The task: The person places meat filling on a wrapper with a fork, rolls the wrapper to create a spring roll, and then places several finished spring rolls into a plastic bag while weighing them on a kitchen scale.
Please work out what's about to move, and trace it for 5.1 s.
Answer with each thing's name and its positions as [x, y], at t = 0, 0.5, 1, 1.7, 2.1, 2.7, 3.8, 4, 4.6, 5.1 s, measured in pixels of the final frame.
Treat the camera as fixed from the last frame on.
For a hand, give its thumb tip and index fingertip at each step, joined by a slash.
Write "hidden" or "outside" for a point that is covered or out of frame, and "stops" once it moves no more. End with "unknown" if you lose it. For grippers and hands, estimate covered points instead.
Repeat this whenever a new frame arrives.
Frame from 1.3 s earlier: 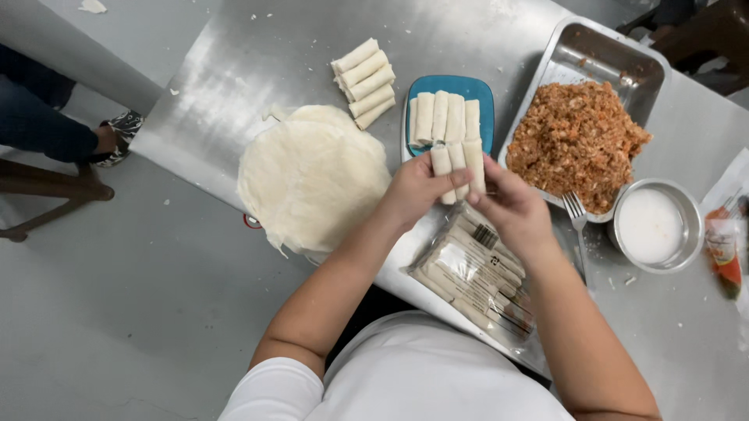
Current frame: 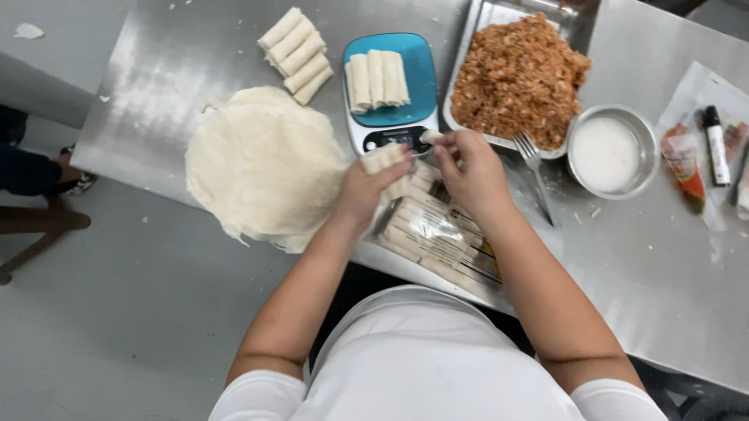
bunch of four spring rolls: [387, 167] [413, 208] [480, 230] [548, 281] hidden hidden hidden hidden hidden hidden
clear printed plastic bag of spring rolls: [442, 234] [442, 234] [442, 234] [453, 224] stops
pair of spring rolls: [392, 78] [392, 78] [392, 78] hidden hidden hidden [393, 65] [420, 89] [412, 110] [441, 193]
single spring roll: hidden hidden hidden hidden hidden hidden [390, 75] [407, 106] [414, 101] [414, 101]
left hand: [415, 166]/[406, 150] [437, 209]/[426, 185] [518, 234]/[504, 218] [538, 267]/[534, 265] [544, 273]/[539, 276] [472, 274]/[471, 217] [394, 116]/[388, 103] [403, 126]/[395, 114] [409, 124]/[402, 111] [445, 209]/[440, 185]
right hand: [440, 150]/[439, 144] [437, 200]/[451, 174] [496, 251]/[509, 219] [560, 310]/[559, 261] [485, 260]/[477, 230] [476, 278]/[469, 251] [407, 93]/[414, 71] [434, 108]/[443, 88] [424, 127]/[433, 117] [450, 214]/[463, 177]

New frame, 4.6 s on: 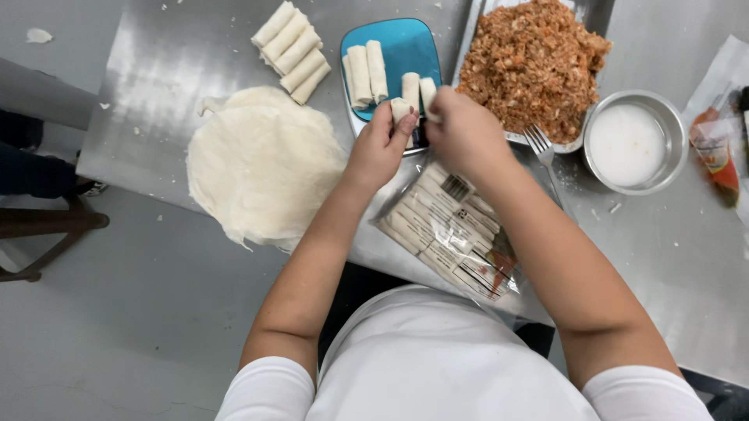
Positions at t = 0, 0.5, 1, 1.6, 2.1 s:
pair of spring rolls: [415, 108] [452, 189] [442, 196] [413, 176] [496, 222]
single spring roll: [411, 94] [411, 94] [411, 94] [443, 181] [515, 223]
left hand: [411, 123]/[404, 109] [451, 212]/[445, 186] [446, 218]/[435, 191] [438, 189]/[429, 172] [495, 242]/[484, 227]
right hand: [428, 125]/[437, 114] [456, 218]/[469, 180] [435, 246]/[447, 205] [447, 209]/[451, 178] [503, 252]/[518, 216]

